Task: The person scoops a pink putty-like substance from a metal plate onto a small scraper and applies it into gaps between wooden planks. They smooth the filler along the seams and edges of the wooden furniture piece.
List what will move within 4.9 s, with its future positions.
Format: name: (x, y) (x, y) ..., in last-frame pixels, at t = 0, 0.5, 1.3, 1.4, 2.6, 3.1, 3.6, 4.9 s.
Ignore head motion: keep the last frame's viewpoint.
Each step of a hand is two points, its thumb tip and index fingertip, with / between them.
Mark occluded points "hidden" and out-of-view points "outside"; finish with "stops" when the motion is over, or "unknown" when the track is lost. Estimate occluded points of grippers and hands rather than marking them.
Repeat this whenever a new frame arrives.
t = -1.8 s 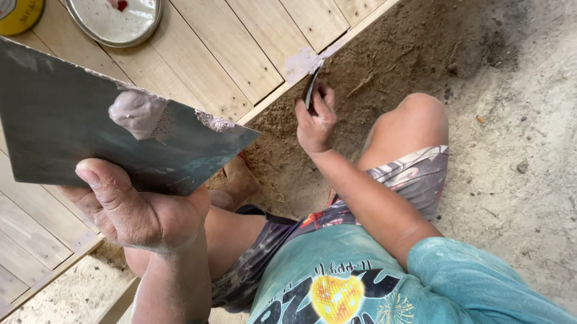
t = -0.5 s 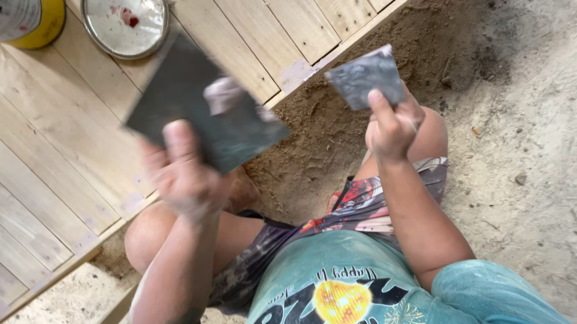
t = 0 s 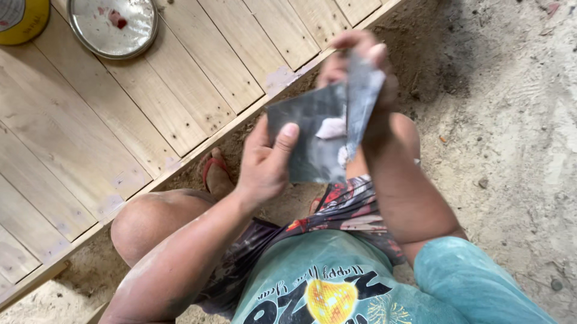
large dark metal plate with pink putty: (311, 133) (189, 102) (168, 123) (167, 125) (219, 76) (237, 73) (180, 99) (153, 112)
small metal scraper: (362, 99) (356, 30) (314, 32) (312, 34) (373, 119) (346, 95) (348, 38) (351, 51)
left hand: (276, 120)/(279, 96) (157, 116)/(158, 91) (141, 151)/(136, 130) (143, 153)/(136, 133) (200, 90)/(190, 59) (224, 102)/(212, 81) (166, 127)/(147, 113) (139, 136)/(122, 125)
right hand: (370, 74)/(332, 67) (354, 31)/(351, 25) (322, 30)/(317, 26) (321, 33)/(314, 29) (352, 114)/(345, 101) (353, 93)/(334, 85) (352, 37)/(345, 30) (352, 55)/(335, 50)

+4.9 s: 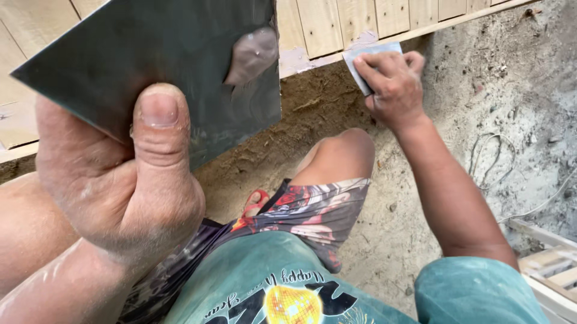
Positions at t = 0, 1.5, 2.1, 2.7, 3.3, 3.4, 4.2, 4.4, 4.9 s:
large dark metal plate with pink putty: (171, 67) (163, 90) (228, 78) (308, 94) (327, 73) (348, 77) (237, 33) (216, 26) (205, 27)
small metal scraper: (371, 66) (363, 58) (370, 80) (420, 132) (444, 130) (405, 113) (359, 29) (360, 42) (357, 33)
left hand: (134, 102)/(101, 68) (164, 117)/(137, 85) (213, 94)/(188, 56) (274, 112)/(273, 83) (300, 91)/(307, 56) (317, 101)/(323, 64) (218, 59)/(204, 21) (202, 52)/(188, 14) (183, 49)/(164, 8)
right hand: (369, 71)/(356, 57) (375, 69)/(363, 61) (389, 87)/(374, 74) (419, 151)/(425, 131) (428, 133)/(423, 113) (403, 113)/(396, 96) (363, 32)/(355, 30) (374, 44)/(362, 41) (366, 30)/(362, 36)

